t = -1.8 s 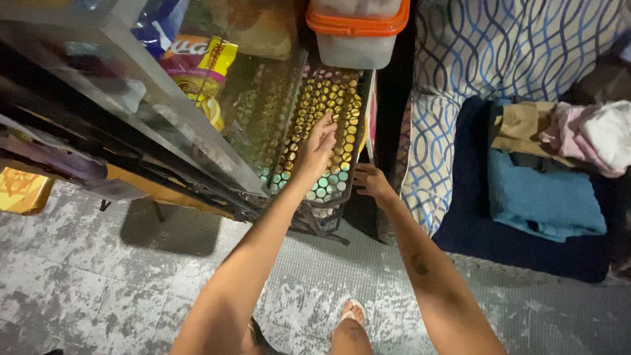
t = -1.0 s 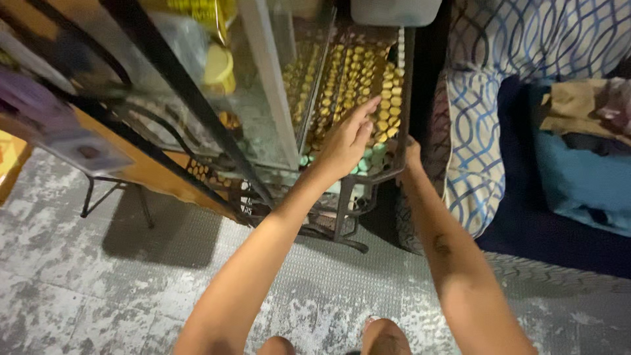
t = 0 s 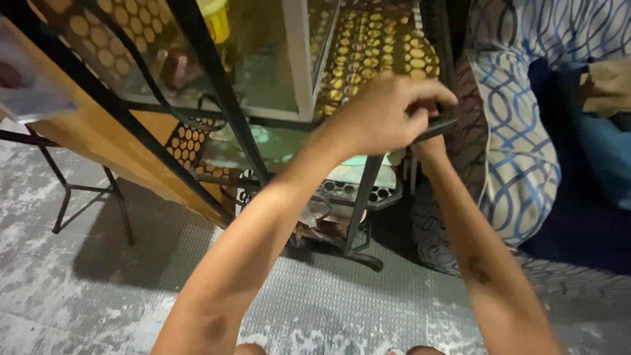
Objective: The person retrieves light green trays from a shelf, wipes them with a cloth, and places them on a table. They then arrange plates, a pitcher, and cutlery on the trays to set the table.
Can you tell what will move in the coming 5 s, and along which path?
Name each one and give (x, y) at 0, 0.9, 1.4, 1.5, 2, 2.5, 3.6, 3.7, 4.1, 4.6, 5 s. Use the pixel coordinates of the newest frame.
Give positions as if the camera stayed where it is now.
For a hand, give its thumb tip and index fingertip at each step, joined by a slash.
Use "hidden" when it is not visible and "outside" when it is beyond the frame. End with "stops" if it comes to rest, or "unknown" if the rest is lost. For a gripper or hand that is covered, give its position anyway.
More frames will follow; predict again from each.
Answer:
light green oval trays: (286, 146) (286, 146) (291, 129) (289, 129) (295, 130) (298, 130) (304, 135) (306, 137) (309, 132) (291, 134) (266, 158)
yellow plastic basin: (375, 57) (375, 57) (375, 57) (375, 57) (375, 57) (375, 57) (375, 57) (375, 57) (342, 109) (323, 105) (283, 108)
left hand: (420, 111)/(453, 101) (389, 148)/(387, 142) (356, 142)/(354, 129) (354, 147)/(358, 129) (352, 150)/(357, 129) (354, 156)/(366, 135) (398, 135)/(386, 116) (405, 118)/(390, 110) (377, 93)/(386, 95) (350, 82)/(357, 86) (303, 101)/(311, 104)
right hand: (407, 115)/(405, 111) (380, 117)/(376, 106) (375, 114)/(374, 112) (375, 111)/(377, 109) (377, 104)/(382, 110) (380, 102)/(384, 106) (400, 123)/(400, 110) (401, 119)/(401, 111) (399, 125)/(400, 112) (371, 127)/(371, 120) (349, 131)/(346, 126)

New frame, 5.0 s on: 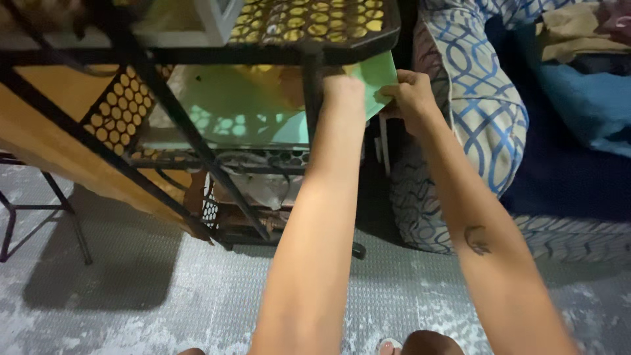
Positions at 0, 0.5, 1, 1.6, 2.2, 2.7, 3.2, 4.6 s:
light green oval trays: (281, 110) (325, 179) (410, 243) (614, 276) outside outside outside outside
yellow plastic basin: (301, 49) (235, 158) (313, 215) (407, 230) (480, 244) (480, 244) (480, 244) hidden
left hand: (324, 48)/(332, 55) (276, 161)/(282, 161) (341, 217)/(340, 215) (407, 256)/(392, 252) (451, 342)/(438, 301) outside outside outside
right hand: (380, 90)/(376, 83) (379, 147)/(368, 140) (490, 229)/(476, 216) outside (489, 352)/(484, 329) outside outside outside

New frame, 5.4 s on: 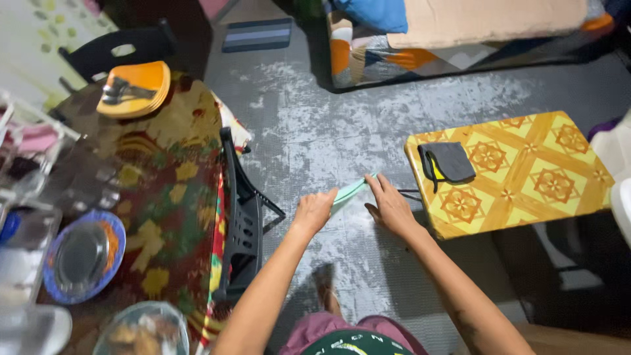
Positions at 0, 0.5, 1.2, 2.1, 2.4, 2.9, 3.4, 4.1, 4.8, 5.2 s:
light green oval trays: (349, 193) (368, 131) (404, 57) (398, 31) (417, 22) (395, 26) (387, 37) (384, 28) (386, 92) (394, 92)
gray and yellow cloth: (447, 163) (447, 163) (418, 170) (436, 132) (389, 85) (446, 83) (426, 108) (414, 125) (426, 112) (412, 156)
left hand: (325, 206)/(332, 196) (353, 129)/(355, 125) (384, 65)/(384, 65) (369, 23)/(384, 9) (371, 20)/(384, 5) (364, 10)/(365, 9) (358, 15)/(361, 17) (353, 8)/(356, 9) (367, 73)/(375, 67) (373, 76)/(386, 69)
right hand: (368, 207)/(368, 177) (380, 130)/(392, 107) (421, 136)/(436, 125) (429, 112)/(430, 117) (382, 83)/(389, 81) (429, 72)/(447, 64) (419, 90)/(435, 86) (407, 115)/(418, 106) (417, 101)/(431, 91) (411, 148)/(414, 136)

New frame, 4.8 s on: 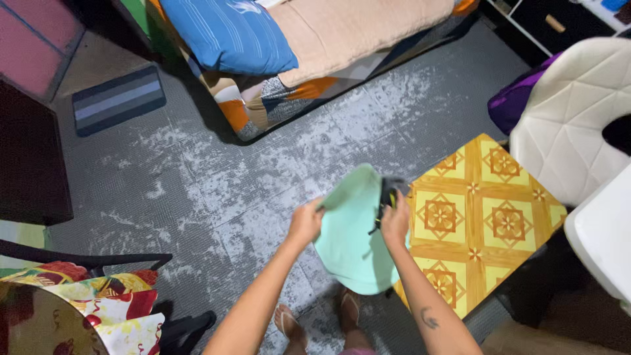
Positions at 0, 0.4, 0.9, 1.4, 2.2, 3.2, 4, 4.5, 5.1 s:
light green oval trays: (357, 232) (371, 236) (369, 228) (371, 227) (368, 242) (384, 273) (380, 254) (374, 210) (402, 234)
gray and yellow cloth: (391, 197) (394, 242) (421, 217) (420, 236) (419, 239) (405, 225) (426, 274) (409, 258) (449, 275)
left hand: (322, 212)/(328, 199) (334, 218)/(346, 204) (329, 209)/(348, 195) (326, 211)/(344, 195) (328, 216)/(327, 209) (331, 243)/(334, 231) (335, 220)/(335, 210) (321, 215)/(319, 208) (348, 250)/(358, 252)
right hand: (388, 208)/(399, 193) (399, 258)/(394, 239) (423, 234)/(424, 214) (419, 259)/(422, 237) (419, 265)/(426, 243) (392, 241)/(388, 221) (410, 294)/(416, 272) (401, 284)/(401, 262) (428, 268)/(430, 260)

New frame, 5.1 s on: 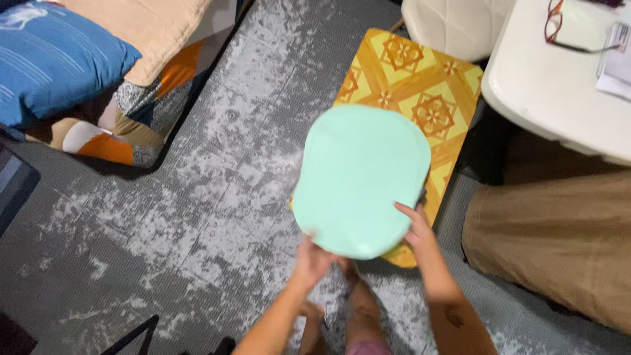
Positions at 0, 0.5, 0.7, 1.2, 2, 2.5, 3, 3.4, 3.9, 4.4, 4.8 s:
light green oval trays: (361, 181) (337, 190) (335, 184) (310, 210) outside outside (393, 352) (396, 300) (391, 342) outside outside
light green oval tray: hidden hidden hidden hidden hidden outside (406, 334) (400, 295) (396, 255) (410, 197) outside
gray and yellow cloth: (418, 205) (446, 173) (354, 207) (447, 228) (464, 221) stops
left hand: (312, 228)/(326, 221) (311, 214)/(307, 209) (312, 212)/(307, 207) (279, 236)/(278, 233) outside outside outside/(347, 349) (365, 336)/(355, 327) (391, 343)/(381, 334) outside outside
right hand: (398, 203)/(399, 192) (424, 182)/(437, 177) (363, 226)/(360, 216) (453, 245)/(455, 218) (333, 325)/(326, 280) outside outside (444, 280)/(439, 270) (429, 214)/(417, 209) (437, 179)/(420, 170) outside

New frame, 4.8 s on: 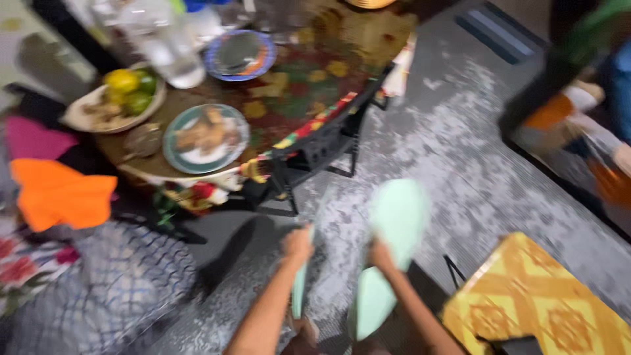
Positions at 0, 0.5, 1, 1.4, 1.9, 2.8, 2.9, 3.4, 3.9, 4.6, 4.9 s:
light green oval trays: (305, 268) (202, 283) (170, 281) (137, 294) (131, 268) (124, 223) (123, 221) (173, 225) (255, 203) (455, 259) (444, 257)
light green oval tray: (390, 251) (319, 244) (213, 254) (190, 259) (168, 196) (139, 219) (137, 219) (183, 227) (261, 207) (462, 262) (450, 256)
gray and yellow cloth: (515, 346) (515, 346) (515, 346) (515, 346) (515, 346) (515, 346) (515, 346) (515, 346) (515, 346) (455, 325) (476, 332)
left hand: (306, 245)/(306, 233) (187, 274)/(190, 276) (163, 284)/(163, 271) (127, 312)/(126, 291) (119, 280)/(126, 264) (109, 224)/(116, 221) (107, 220)/(112, 217) (152, 216)/(158, 211) (239, 202)/(251, 194) (434, 225)/(446, 221) (424, 220)/(423, 214)
right hand: (381, 243)/(384, 229) (331, 239)/(337, 226) (219, 248)/(213, 230) (192, 247)/(180, 235) (201, 187)/(190, 187) (139, 206)/(156, 197) (156, 209)/(170, 193) (219, 211)/(225, 202) (366, 254)/(382, 242) (428, 304)/(445, 302) (461, 321)/(466, 331)

